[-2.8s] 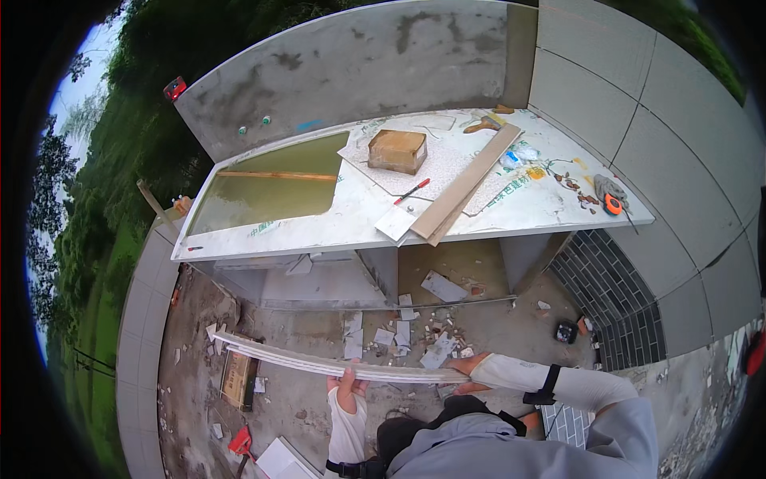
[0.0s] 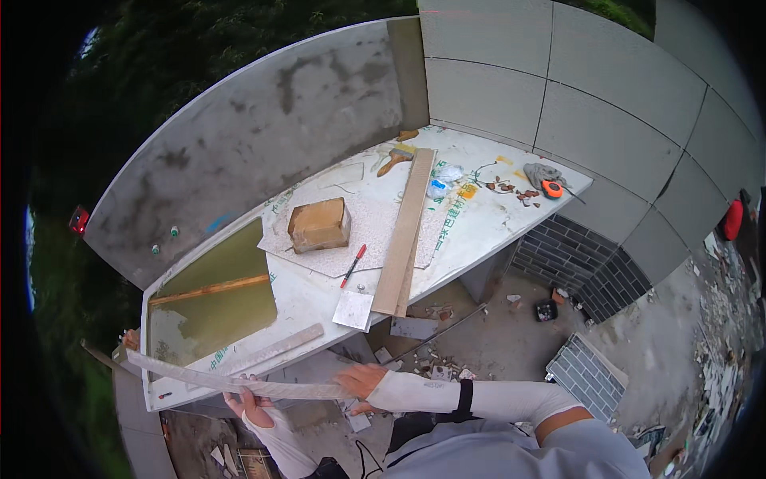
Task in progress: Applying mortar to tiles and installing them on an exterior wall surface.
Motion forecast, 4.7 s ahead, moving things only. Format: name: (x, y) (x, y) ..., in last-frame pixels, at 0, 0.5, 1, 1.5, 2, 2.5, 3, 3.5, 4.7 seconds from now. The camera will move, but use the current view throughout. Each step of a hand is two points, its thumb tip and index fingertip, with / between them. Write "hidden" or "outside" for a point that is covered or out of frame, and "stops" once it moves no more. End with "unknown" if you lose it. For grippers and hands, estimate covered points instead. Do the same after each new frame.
narrow tile strip: (245, 387) (364, 302) (418, 348) (425, 370) (473, 391) (480, 414) (529, 450) (504, 476) outside
left hand: (240, 391)/(226, 383) (381, 356)/(354, 333) (400, 401)/(395, 381) (393, 421)/(392, 402) (429, 437)/(436, 420) (448, 435)/(460, 426) (517, 454)/(523, 451) (484, 472)/(490, 469) outside
right hand: (353, 406)/(341, 376) (735, 333)/(755, 287) unknown

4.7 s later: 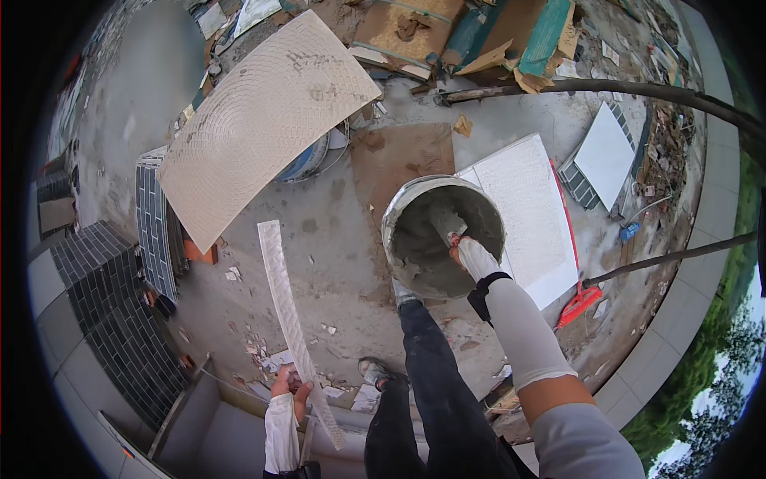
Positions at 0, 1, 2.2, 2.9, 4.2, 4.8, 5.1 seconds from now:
narrow tile strip: (291, 329) (332, 350) (398, 420) (420, 423) (451, 445) (359, 362) (333, 294)
red-handled trowel: (448, 226) (470, 291) (487, 296) (474, 277) (466, 306) (467, 258) (441, 229)
left hand: (311, 385)/(301, 368) (331, 368)/(320, 316) (390, 436)/(398, 387) (414, 441)/(420, 384) (445, 464)/(456, 398) (354, 378)/(352, 309) (335, 340)/(329, 282)
right hand: (453, 251)/(461, 251) (470, 393)/(472, 365) (450, 370)/(469, 348) (464, 357)/(486, 343) (438, 367)/(461, 357) (468, 310)/(474, 305) (441, 255)/(439, 261)

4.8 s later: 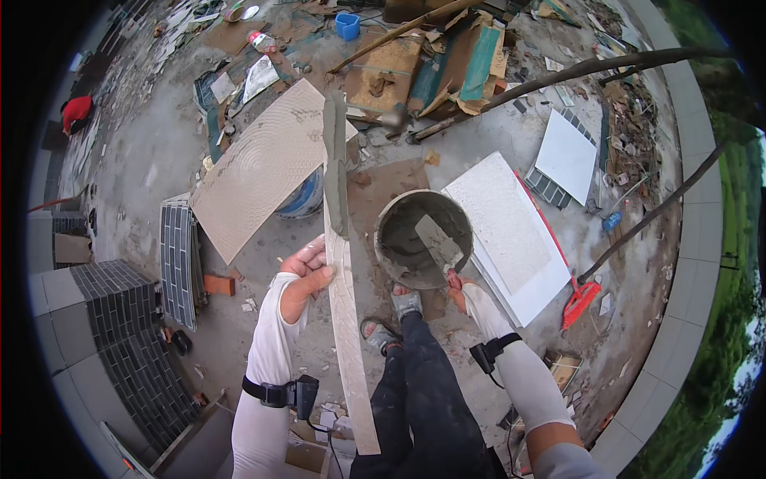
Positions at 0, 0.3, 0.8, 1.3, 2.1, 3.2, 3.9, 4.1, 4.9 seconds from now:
narrow tile strip: (340, 269) (325, 233) (326, 234) (375, 254) (422, 263) (389, 243) (418, 281) (380, 260) (301, 236)
red-handled trowel: (440, 247) (420, 235) (418, 236) (428, 248) (451, 284) (453, 331) (444, 280) (449, 255) (409, 244)
left hand: (334, 270)/(336, 236) (324, 257)/(324, 233) (322, 246)/(323, 225) (361, 239)/(371, 209) (404, 233)/(413, 201) (367, 206)/(371, 175) (407, 276)/(412, 240) (370, 265)/(373, 233) (297, 243)/(293, 228)
right hand: (449, 291)/(455, 288) (423, 255)/(423, 262) (438, 289)/(442, 286) (424, 355)/(435, 331) (442, 362)/(455, 350) (481, 384)/(493, 373) (471, 321)/(470, 330) (467, 305)/(470, 306) (435, 272)/(435, 262)

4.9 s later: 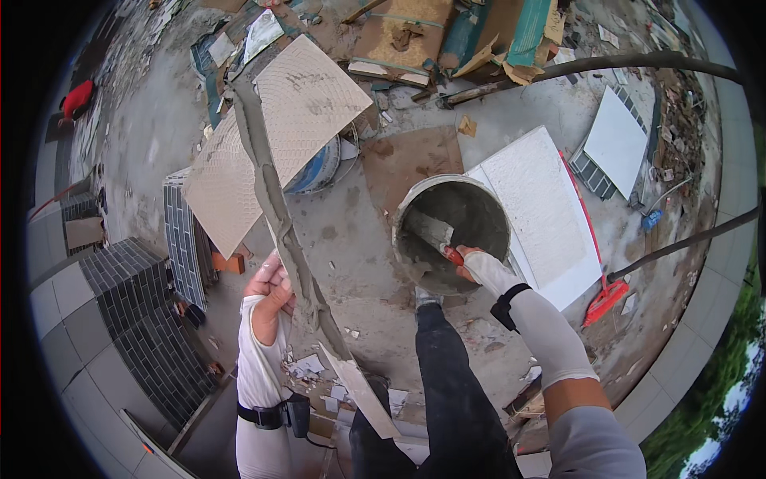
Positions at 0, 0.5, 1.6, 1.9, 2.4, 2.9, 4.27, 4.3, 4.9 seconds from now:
narrow tile strip: (293, 263) (350, 277) (429, 289) (433, 302) (371, 269) (296, 257) (324, 275) (327, 278) (382, 346)
red-handled trowel: (434, 235) (487, 308) (482, 395) (486, 395) (483, 323) (443, 221) (480, 393) (478, 394) (432, 259)
left hand: (288, 280)/(285, 249) (313, 245)/(321, 204) (368, 207)/(385, 178) (380, 203)/(401, 174) (308, 196)/(324, 150) (257, 220)/(261, 190) (260, 223)/(272, 187) (262, 223)/(275, 187) (350, 314)/(363, 266)
right hand: (462, 271)/(462, 257) (489, 410)/(498, 382) (483, 440)/(490, 439) (489, 442)/(495, 441) (491, 391)/(498, 381) (440, 266)/(445, 262) (481, 456)/(491, 452) (479, 457)/(489, 451) (431, 362)/(445, 351)

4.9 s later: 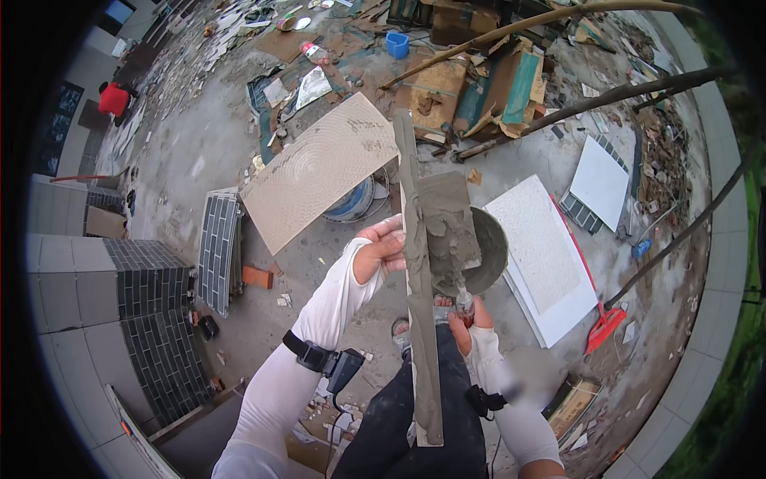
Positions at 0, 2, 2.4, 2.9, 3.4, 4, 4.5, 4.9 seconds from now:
narrow tile strip: (418, 273) outside outside outside outside outside stops
left hand: (402, 237)/(409, 219) outside outside outside outside outside outside outside
right hand: (449, 316)/(459, 310) (153, 437)/(153, 430) (152, 466)/(151, 469) outside outside outside outside outside

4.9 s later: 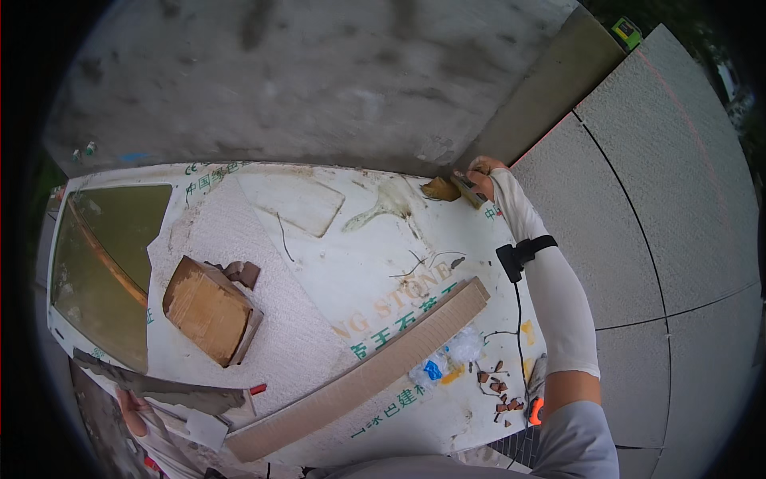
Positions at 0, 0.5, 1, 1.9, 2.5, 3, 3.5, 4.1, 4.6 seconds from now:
wooden-handled paintbrush: (469, 188) (379, 193) (332, 162) (402, 181) (377, 175) (436, 178) (471, 184) (376, 287) (376, 287)
dry brown leaf: (439, 189) (383, 237) stops
right hand: (469, 175)/(469, 174) (399, 179)/(398, 175) (337, 158)/(335, 154) (407, 166)/(406, 161) (381, 179)/(385, 172) (438, 186)/(438, 179) (475, 190)/(477, 185) (423, 205)/(417, 194) (413, 181)/(413, 178)

